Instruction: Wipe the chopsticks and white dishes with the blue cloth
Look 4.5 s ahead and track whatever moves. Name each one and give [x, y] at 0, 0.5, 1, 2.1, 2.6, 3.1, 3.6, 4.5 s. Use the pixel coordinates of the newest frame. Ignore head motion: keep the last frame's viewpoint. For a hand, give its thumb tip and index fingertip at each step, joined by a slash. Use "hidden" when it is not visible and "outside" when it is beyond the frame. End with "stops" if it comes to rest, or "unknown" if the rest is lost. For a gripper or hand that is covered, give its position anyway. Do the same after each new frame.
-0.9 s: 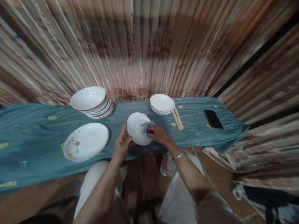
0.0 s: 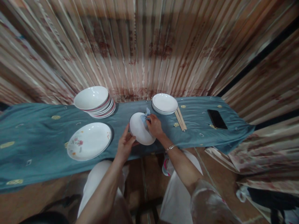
blue cloth: [146, 117] [137, 115] [131, 121] [140, 138] [148, 130] [144, 119] [134, 125] [147, 137]
right hand: [148, 120]/[145, 118] [140, 119]/[137, 116] [134, 125]/[130, 124] [143, 143]/[144, 143] [149, 134]/[149, 135] [144, 126]/[143, 124] [135, 134]/[133, 131] [150, 144]/[147, 144]

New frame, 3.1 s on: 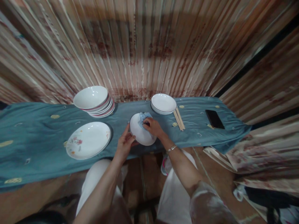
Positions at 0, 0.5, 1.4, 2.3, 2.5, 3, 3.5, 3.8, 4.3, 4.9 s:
blue cloth: [143, 119] [133, 124] [146, 137] [148, 119] [146, 118] [138, 114] [131, 121] [131, 127] [137, 139] [148, 136]
right hand: [143, 125]/[142, 124] [134, 133]/[132, 131] [149, 144]/[146, 143] [150, 127]/[147, 122] [148, 124]/[146, 117] [138, 121]/[136, 114] [132, 128]/[127, 124] [132, 135]/[129, 131] [140, 147]/[138, 142] [152, 142]/[148, 140]

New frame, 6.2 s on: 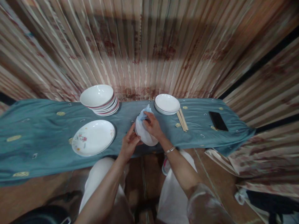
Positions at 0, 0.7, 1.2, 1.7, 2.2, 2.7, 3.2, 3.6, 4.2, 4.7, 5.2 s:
blue cloth: [144, 114] [144, 113] [138, 114] [136, 116] [153, 119] [146, 114] [137, 117] [136, 127] [147, 139] [152, 130] [150, 119]
right hand: [144, 121]/[143, 113] [146, 119]/[142, 113] [141, 120]/[136, 115] [142, 121]/[136, 117] [154, 119]/[152, 116] [147, 117]/[144, 113] [140, 127]/[134, 120] [138, 136]/[134, 131] [149, 145]/[148, 142] [155, 134]/[151, 132] [152, 126]/[148, 121]

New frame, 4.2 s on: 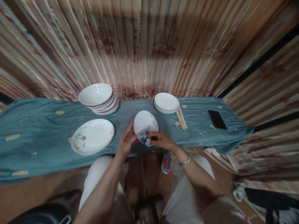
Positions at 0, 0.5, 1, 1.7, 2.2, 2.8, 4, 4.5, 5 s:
blue cloth: [146, 138] [151, 128] [149, 118] [140, 127] [145, 135] [153, 134] [140, 112] [148, 113] [152, 116]
left hand: [138, 134]/[133, 122] [140, 134]/[133, 121] [140, 134]/[133, 121] [139, 133]/[133, 122] [138, 132]/[130, 121] [141, 135]/[140, 132] [139, 122]/[140, 116] [143, 124]/[144, 116] [143, 125]/[145, 119]
right hand: [148, 143]/[147, 141] [154, 133]/[151, 131] [151, 124]/[147, 120] [142, 135]/[137, 130] [146, 142]/[142, 139] [153, 139]/[150, 137] [141, 119]/[138, 110] [150, 117]/[147, 108] [156, 112]/[150, 108]

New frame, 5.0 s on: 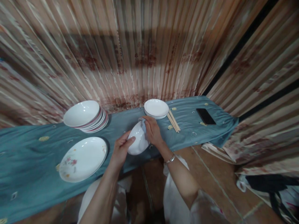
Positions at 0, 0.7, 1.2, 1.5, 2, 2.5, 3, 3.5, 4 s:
blue cloth: [143, 126] [155, 134] [156, 126] [149, 125] [135, 129] [147, 131] [151, 136] [150, 138] [154, 131]
left hand: [135, 138]/[137, 130] [134, 138]/[135, 131] [132, 139]/[132, 134] [133, 134]/[135, 131] [129, 135]/[132, 136] [124, 136]/[126, 139] [121, 137]/[123, 140] stops
right hand: [146, 122]/[140, 118] [155, 121]/[153, 128] [157, 115]/[159, 124] [149, 118]/[152, 127] [133, 124]/[136, 130] [146, 120]/[150, 129] [151, 121]/[153, 130] [151, 124]/[149, 131] [153, 117]/[155, 125]

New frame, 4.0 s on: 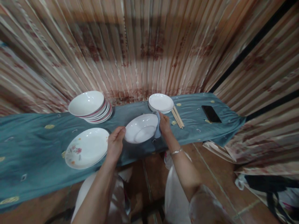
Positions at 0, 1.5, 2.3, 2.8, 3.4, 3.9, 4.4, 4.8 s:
blue cloth: [158, 124] [136, 120] [155, 124] [156, 124] [156, 124] [156, 113] [138, 121] [136, 121]
left hand: [125, 129]/[126, 132] [134, 127]/[134, 131] [132, 126]/[132, 130] [130, 126]/[129, 131] [127, 127]/[129, 128] [132, 126]/[133, 121] [137, 127]/[139, 129] [134, 127]/[136, 129]
right hand: [158, 110]/[159, 119] [137, 116]/[137, 119] [158, 111]/[157, 120] unknown

